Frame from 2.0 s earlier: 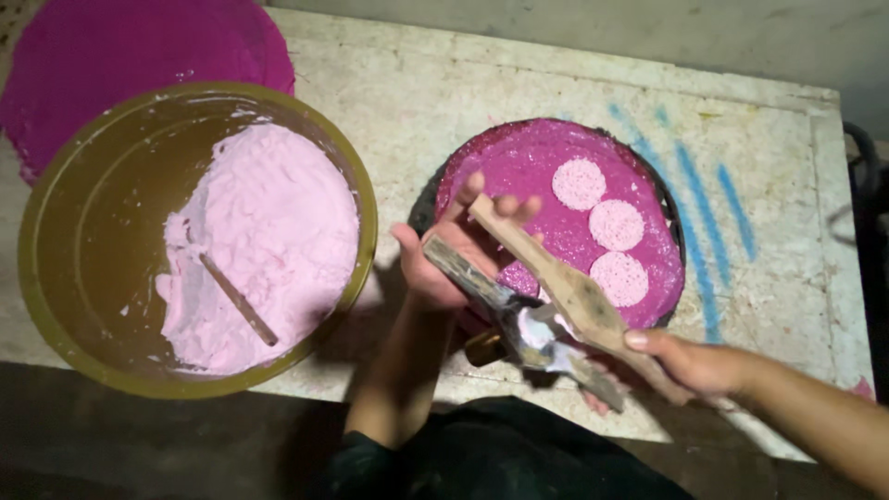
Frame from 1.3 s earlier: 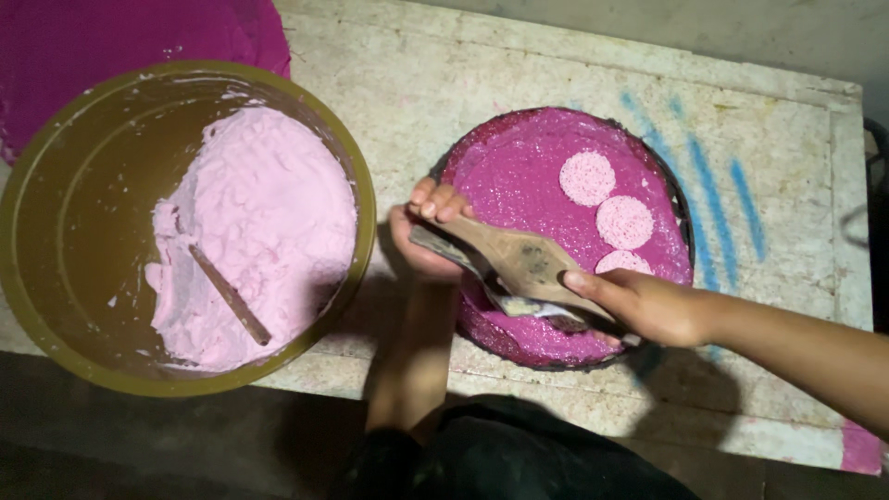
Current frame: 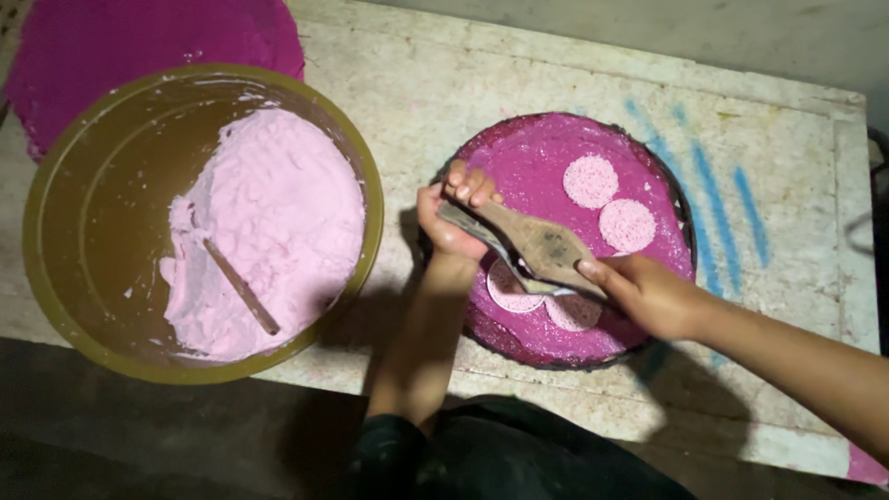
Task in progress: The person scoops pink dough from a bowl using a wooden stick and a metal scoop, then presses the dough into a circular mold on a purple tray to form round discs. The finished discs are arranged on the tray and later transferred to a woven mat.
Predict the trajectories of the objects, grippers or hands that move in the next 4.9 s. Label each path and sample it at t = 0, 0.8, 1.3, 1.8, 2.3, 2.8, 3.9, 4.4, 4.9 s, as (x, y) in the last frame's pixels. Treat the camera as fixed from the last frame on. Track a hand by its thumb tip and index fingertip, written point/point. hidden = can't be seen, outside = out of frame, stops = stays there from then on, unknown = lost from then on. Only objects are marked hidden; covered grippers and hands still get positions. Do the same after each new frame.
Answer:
wooden dough press with brass nozzle: (539, 258) (750, 271) (845, 314) (664, 258) (588, 225) (601, 212) (607, 204) (635, 190) (740, 247)
white ring mold: (515, 285) (530, 287) (582, 235) (579, 245) stops
left hand: (436, 181)/(450, 181) (527, 325)/(521, 245) (577, 269)/(572, 185) (583, 184)/(615, 158) (499, 142)/(509, 163) (519, 135)/(523, 157) (542, 114)/(541, 137) (545, 203)/(538, 192) (598, 275)/(575, 202)
right hand: (578, 267)/(591, 294) (795, 360)/(722, 301) outside/(802, 338) (737, 310)/(681, 341) (630, 234)/(633, 266) (646, 225)/(660, 246) (657, 218)/(656, 232) (684, 220)/(676, 245) (775, 309)/(703, 306)

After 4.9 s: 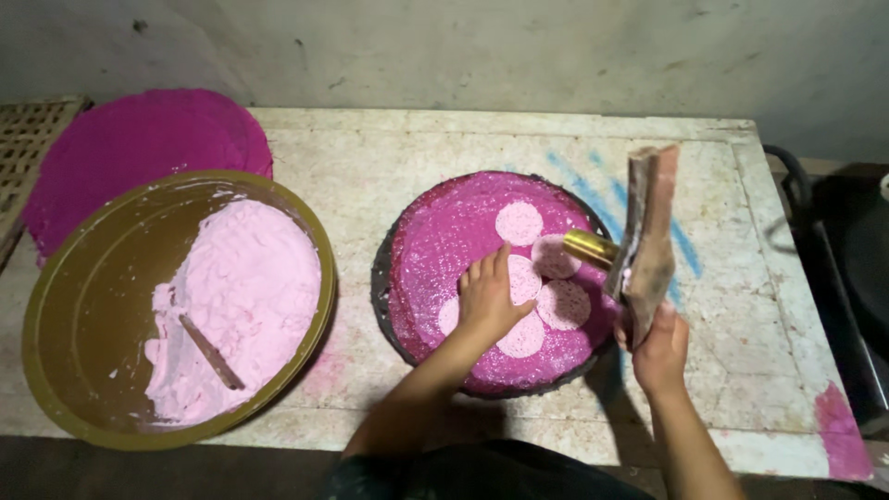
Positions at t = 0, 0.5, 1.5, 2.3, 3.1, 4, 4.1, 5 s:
wooden dough press with brass nozzle: (636, 257) (699, 285) outside outside (33, 391) outside outside outside
white ring mold: (515, 281) (475, 240) (416, 268) stops
wooden-handled dough knife: (210, 351) (210, 351) (210, 351) (198, 348) (169, 333) (183, 349) (163, 377) (189, 346)
left hand: (534, 305)/(500, 243) (499, 265)/(460, 207) outside (74, 428)/(13, 405) (67, 408)/outside outside outside (1, 392)/outside
right hand: (674, 305)/(625, 316) (731, 345)/(666, 339) outside (124, 375)/(147, 354) (80, 395)/outside (174, 393)/(142, 362) (152, 415)/(107, 394) (168, 379)/(142, 364)

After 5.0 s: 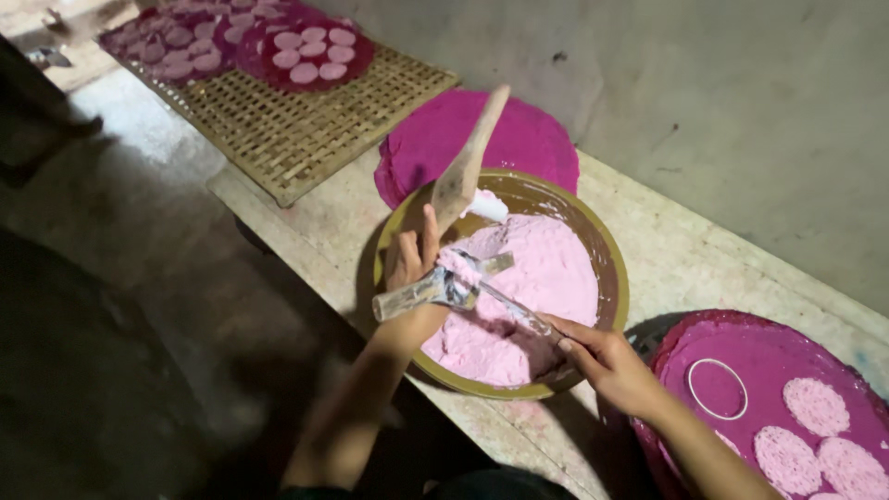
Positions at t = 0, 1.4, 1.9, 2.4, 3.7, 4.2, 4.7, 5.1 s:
wooden dough press with brass nozzle: (456, 257) (391, 258) (466, 302) (468, 299) (448, 263) (440, 263) (583, 342) outside
wooden-handled dough knife: (531, 318) (551, 366) (592, 325) (619, 332) (518, 340) (507, 341) (510, 336) (513, 333)
left hand: (462, 274)/(425, 205) (424, 259)/(386, 232) (490, 331)/(476, 288) (478, 326)/(480, 296) (461, 279)/(435, 235) (457, 278)/(396, 225) (541, 388)/(561, 411) outside
right hand: (559, 344)/(539, 318) (569, 386)/(514, 348) (606, 330)/(581, 321) (598, 356)/(565, 318) (526, 362)/(506, 311) (523, 370)/(508, 335) (706, 351)/(653, 278) outside

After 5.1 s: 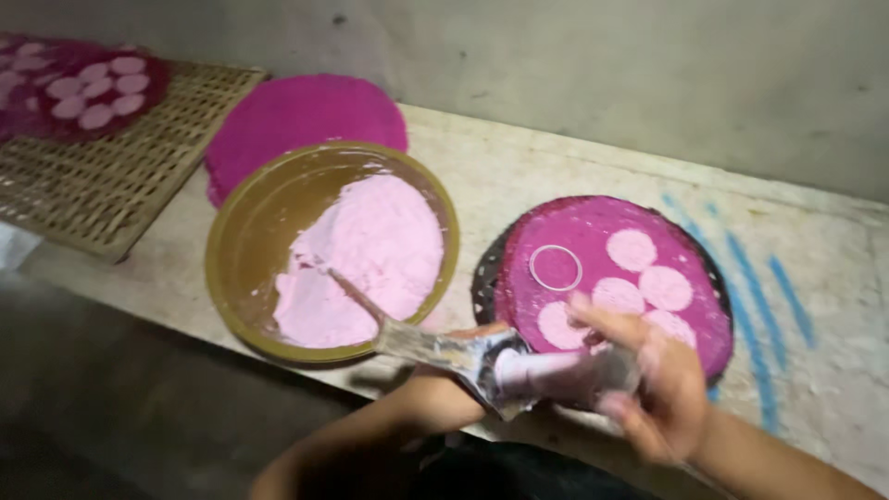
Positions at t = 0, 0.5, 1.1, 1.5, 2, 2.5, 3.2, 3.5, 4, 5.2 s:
wooden dough press with brass nozzle: (517, 372) (619, 376) (730, 330) (739, 314) (748, 329) (625, 315) (591, 268) (601, 261) (593, 275) (703, 273)
white ring mold: (556, 268) (556, 268) (556, 268) (559, 303) (574, 304) (575, 300) (578, 294) (579, 291) (579, 291) (592, 280)
left hand: (531, 399)/(518, 363) (600, 398)/(613, 387) (489, 275)/(484, 255) (554, 325)/(556, 312) (578, 324)/(582, 321) (531, 214)/(591, 198) (498, 224)/(509, 221) (513, 212)/(524, 213) (514, 222)/(522, 220) (576, 333)/(576, 268)
right hand: (601, 393)/(612, 327) (673, 429)/(660, 313) (702, 417)/(709, 371) (707, 391)/(696, 347) (712, 406)/(705, 366) (682, 349)/(643, 385) (625, 269)/(655, 334) (637, 267)/(654, 302) (631, 275)/(640, 326) (759, 317)/(694, 330)

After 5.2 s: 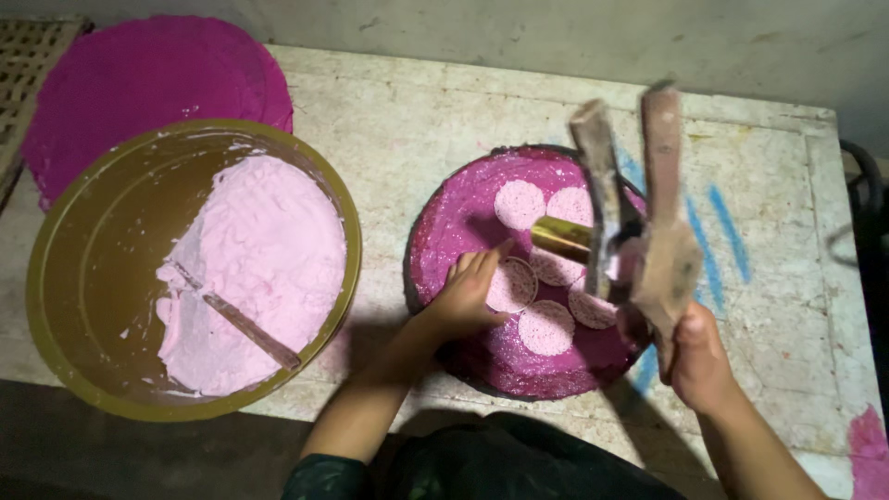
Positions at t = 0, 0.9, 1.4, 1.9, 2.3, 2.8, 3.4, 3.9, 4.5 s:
wooden dough press with brass nozzle: (636, 261) (683, 270) (629, 267) (614, 265) (662, 299) (540, 310) (505, 270) (503, 251) (512, 251)
white ring mold: (510, 285) (481, 233) (496, 309) stops
round black tray with purple liners: (536, 272) (536, 272) (538, 279) (545, 285) (562, 298) stops
purple sheet with pink dough discs: (543, 268) (543, 268) (541, 266) (550, 270) (568, 282) (566, 273) stops
left hand: (507, 320)/(502, 245) (482, 257)/(454, 187) (427, 306)/(415, 281) (448, 331)/(433, 282) (465, 341)/(452, 293) (405, 235)/(467, 217) (387, 219)/(408, 234) (395, 202)/(416, 218) (403, 197)/(427, 210)
right hand: (697, 323)/(628, 323) (736, 344)/(666, 326) (686, 320)/(620, 340) (675, 320)/(615, 336) (728, 366)/(654, 372) (607, 324)/(599, 377) (542, 277)/(570, 311) (544, 267)/(561, 283) (551, 262)/(567, 287)

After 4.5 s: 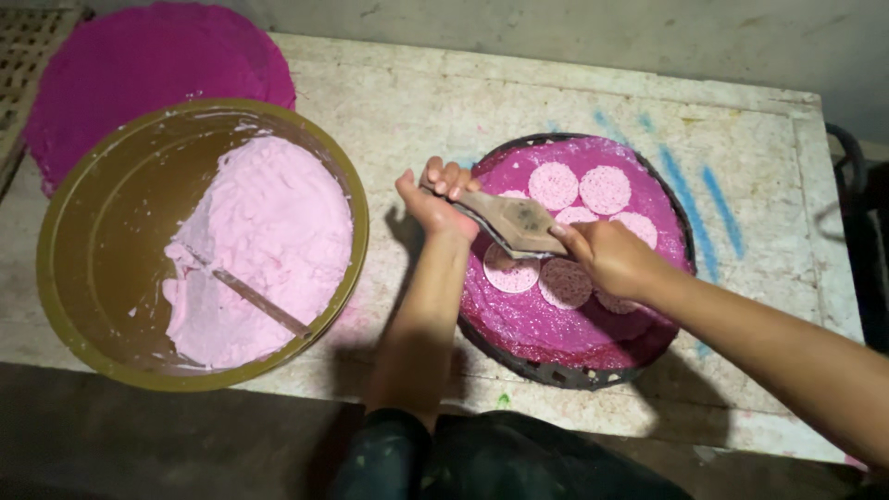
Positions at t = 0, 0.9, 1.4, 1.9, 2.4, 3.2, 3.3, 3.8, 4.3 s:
wooden dough press with brass nozzle: (517, 226) (568, 199) (677, 259) (734, 291) (492, 170) (376, 170) stops
white ring mold: (511, 267) (511, 267) (529, 275) (535, 270) (401, 348) (393, 339) stops
left hand: (412, 169)/(436, 182) (489, 251)/(487, 220) (500, 286)/(512, 243) (541, 298)/(509, 229) (421, 370)/(377, 305) (406, 330)/(415, 318) (414, 297)/(423, 285) (481, 229)/(469, 198) (515, 216)/(523, 193)
right hand: (559, 227)/(574, 254) (614, 216)/(609, 254) (727, 312)/(660, 316) (768, 347)/(700, 330) (517, 241)/(506, 228) (433, 207)/(438, 188) (543, 199)/(555, 173) (653, 251)/(669, 241) (689, 227)/(684, 221)

